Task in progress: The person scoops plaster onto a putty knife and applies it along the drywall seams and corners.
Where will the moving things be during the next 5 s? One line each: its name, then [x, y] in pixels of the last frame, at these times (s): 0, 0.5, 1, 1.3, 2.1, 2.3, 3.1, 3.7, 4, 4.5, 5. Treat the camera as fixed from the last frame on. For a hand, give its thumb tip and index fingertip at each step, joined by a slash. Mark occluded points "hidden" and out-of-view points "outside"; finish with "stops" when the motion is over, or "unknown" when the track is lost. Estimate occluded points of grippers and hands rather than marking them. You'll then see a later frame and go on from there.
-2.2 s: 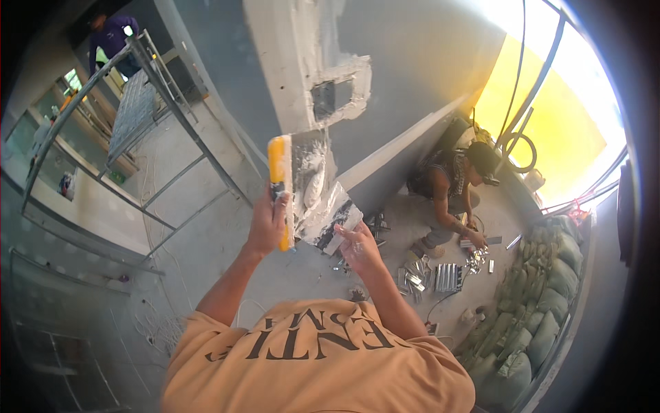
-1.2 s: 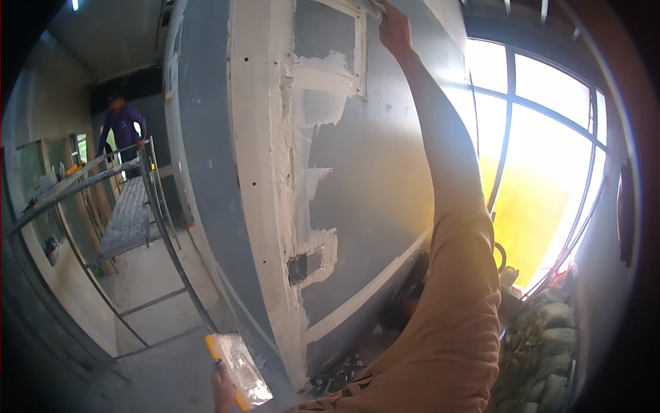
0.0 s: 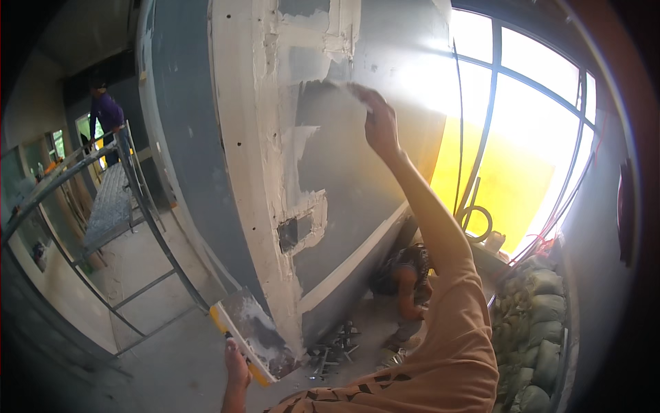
wide taping knife with yellow handle: [253, 336] [312, 298] [333, 311] [336, 284] [339, 285] [288, 323] [244, 349] [229, 364] [228, 364] [242, 370] [201, 381]
small rectangular metal putty blade: [342, 86] [348, 316] [380, 306] [396, 330] [409, 241] [398, 82] [348, 59] [346, 80] [398, 82] [378, 68] [340, 51]
left hand: [232, 339]/[240, 332] [299, 296]/[312, 290] [315, 298]/[321, 295] [328, 289]/[325, 280] [335, 288]/[325, 279] [278, 324]/[273, 320] [233, 351]/[233, 347] [217, 367]/[215, 362] [217, 369]/[213, 364] [229, 373]/[225, 369] [189, 382]/[189, 377]
right hand: [376, 118]/[358, 95] [363, 331]/[344, 332] [387, 320]/[376, 315] [402, 339]/[408, 322] [411, 252]/[415, 234] [417, 106]/[415, 91] [388, 78]/[373, 60] [367, 102]/[355, 78] [401, 88]/[406, 76] [382, 63]/[382, 59] [340, 43]/[347, 45]

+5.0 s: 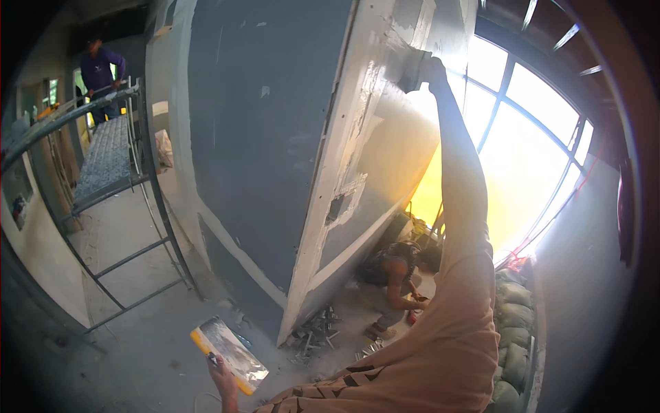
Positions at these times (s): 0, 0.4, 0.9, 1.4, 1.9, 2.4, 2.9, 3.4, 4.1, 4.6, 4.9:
wide taping knife with yellow handle: [230, 355] [206, 356] [289, 330] [291, 322] [265, 360] [269, 366] [283, 360] [280, 338] [339, 310] [320, 318] [266, 342]
small rectangular metal putty blade: [415, 69] [395, 55] [340, 231] [288, 274] [245, 325] [249, 335] [261, 325] [275, 306] [350, 272] [382, 238] [450, 99]
left hand: [219, 357]/[213, 353] [195, 354]/[193, 349] [270, 325]/[272, 321] [286, 319]/[274, 299] [258, 361]/[240, 345] [264, 369]/[245, 355] [278, 355]/[256, 344] [286, 335]/[268, 324] [334, 303]/[328, 293] [324, 317]/[324, 305] [262, 337]/[261, 329]
right hand: [419, 64]/[420, 66] [400, 45]/[403, 48] [364, 249]/[362, 235] [357, 235]/[346, 233] [424, 86]/[425, 86] [420, 81]/[420, 82] [421, 91]/[416, 90] [386, 296]/[383, 294] [361, 288]/[350, 283] [394, 241]/[388, 230] [452, 116]/[455, 107]

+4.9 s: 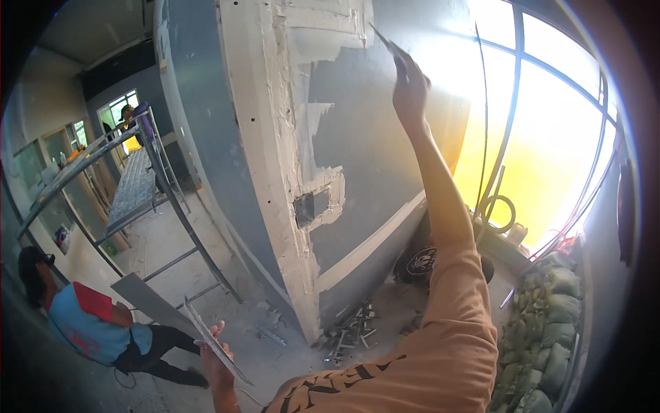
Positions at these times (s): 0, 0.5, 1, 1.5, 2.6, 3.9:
wide taping knife with yellow handle: [217, 341] [213, 339] [197, 348] [200, 346] [190, 316] [216, 310]
small rectangular metal putty blade: [386, 42] [377, 52] [352, 42] [260, 33] [295, 322] [349, 202]
left hand: [211, 336]/[215, 329] [206, 337]/[210, 332] [188, 344]/[197, 342] [178, 343]/[192, 340] [175, 320]/[183, 304] [206, 310]/[204, 301]
right hand: [399, 64]/[397, 51] [395, 75]/[387, 60] [358, 34]/[359, 37] [266, 32]/[271, 29] [306, 341]/[292, 323] [355, 219]/[360, 200]

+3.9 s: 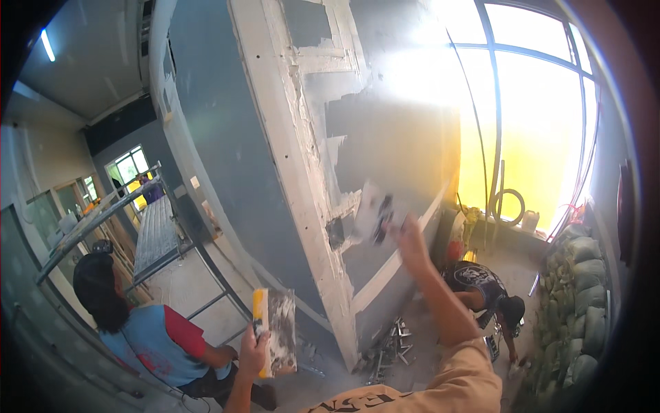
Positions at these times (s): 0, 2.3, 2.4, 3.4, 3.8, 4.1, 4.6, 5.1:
wide taping knife with yellow handle: [275, 332] [282, 353] [283, 346] outside outside outside hidden hidden
small rectangular metal putty blade: [378, 215] outside outside [180, 405] outside hidden hidden hidden
left hand: [267, 333]/[263, 326] [274, 358]/[277, 354] [275, 353]/[277, 349] outside outside outside unknown
right hand: [386, 227]/[387, 211] outside outside [186, 401]/[180, 399] outside unknown

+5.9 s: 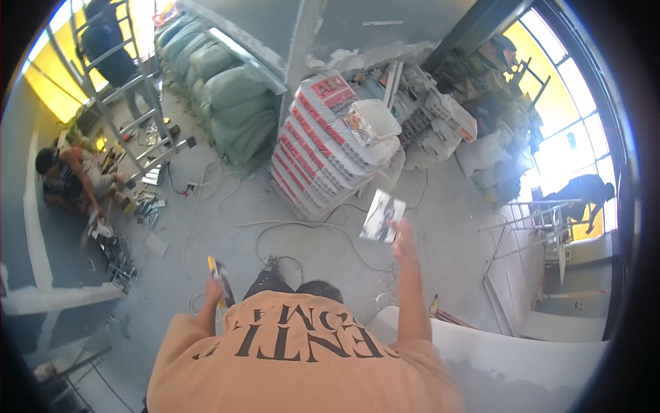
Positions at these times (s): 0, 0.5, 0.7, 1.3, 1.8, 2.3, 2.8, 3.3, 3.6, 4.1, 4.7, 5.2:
wide taping knife with yellow handle: [220, 282] [325, 166] [361, 150] [391, 118] [388, 116] [388, 116] [388, 121] [398, 94] [405, 85] [400, 96] [302, 267] outside
small rectangular metal putty blade: [384, 217] [397, 103] [391, 109] [393, 112] [390, 120] [391, 116] [399, 86] [423, 63] [431, 64] [420, 97] [312, 225] [129, 381]
left hand: [220, 279]/[214, 277] [330, 167]/[319, 165] [367, 150]/[354, 144] [403, 128]/[395, 114] [399, 127]/[392, 114] [399, 126]/[392, 114] [389, 124]/[381, 115] [390, 89]/[387, 89] [400, 78]/[400, 79] [396, 89]/[393, 87] [288, 282]/[282, 269] outside
right hand: [389, 221]/[389, 211] [407, 107]/[403, 98] [401, 111]/[392, 105] [398, 114]/[391, 112] [397, 119]/[387, 118] [395, 117]/[384, 116] [403, 89]/[392, 84] [431, 64]/[423, 54] [435, 75]/[435, 65] [424, 97]/[424, 94] [326, 211]/[320, 231] [138, 367]/[131, 390]

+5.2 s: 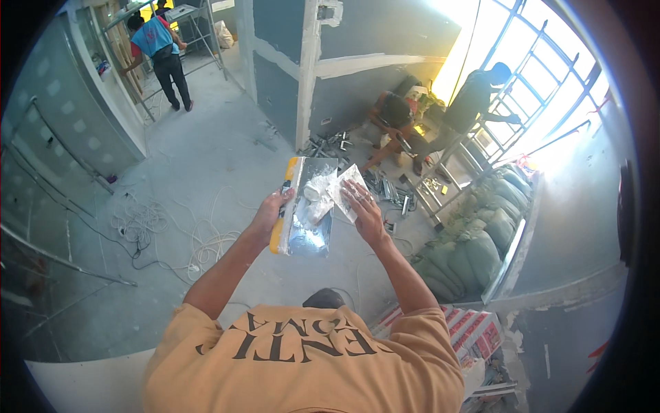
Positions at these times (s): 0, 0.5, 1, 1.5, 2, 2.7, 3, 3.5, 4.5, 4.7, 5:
wide taping knife with yellow handle: [304, 205] [278, 105] [280, 56] [267, 38] [245, 31] [283, 33] [287, 30] [258, 8] [249, 7] [252, 7] [262, 8]
small rectangular metal putty blade: [349, 192] [320, 101] [316, 47] [301, 42] [265, 36] [298, 42] [313, 26] outside outside outside outside
left hand: [293, 189]/[299, 190] [268, 95]/[273, 99] [269, 52]/[272, 54] [258, 34]/[261, 36] [241, 28]/[239, 31] [276, 27]/[276, 30] [281, 25]/[286, 29] [250, 5]/[256, 6] [244, 5]/[250, 6] [246, 5]/[252, 6] [252, 4]/[258, 5]
right hand: [358, 206]/[344, 191] [328, 109]/[319, 96] [320, 52]/[320, 49] [305, 42]/[304, 42] [270, 35]/[270, 36] [299, 39]/[297, 40] [317, 26]/[312, 28] outside outside outside outside

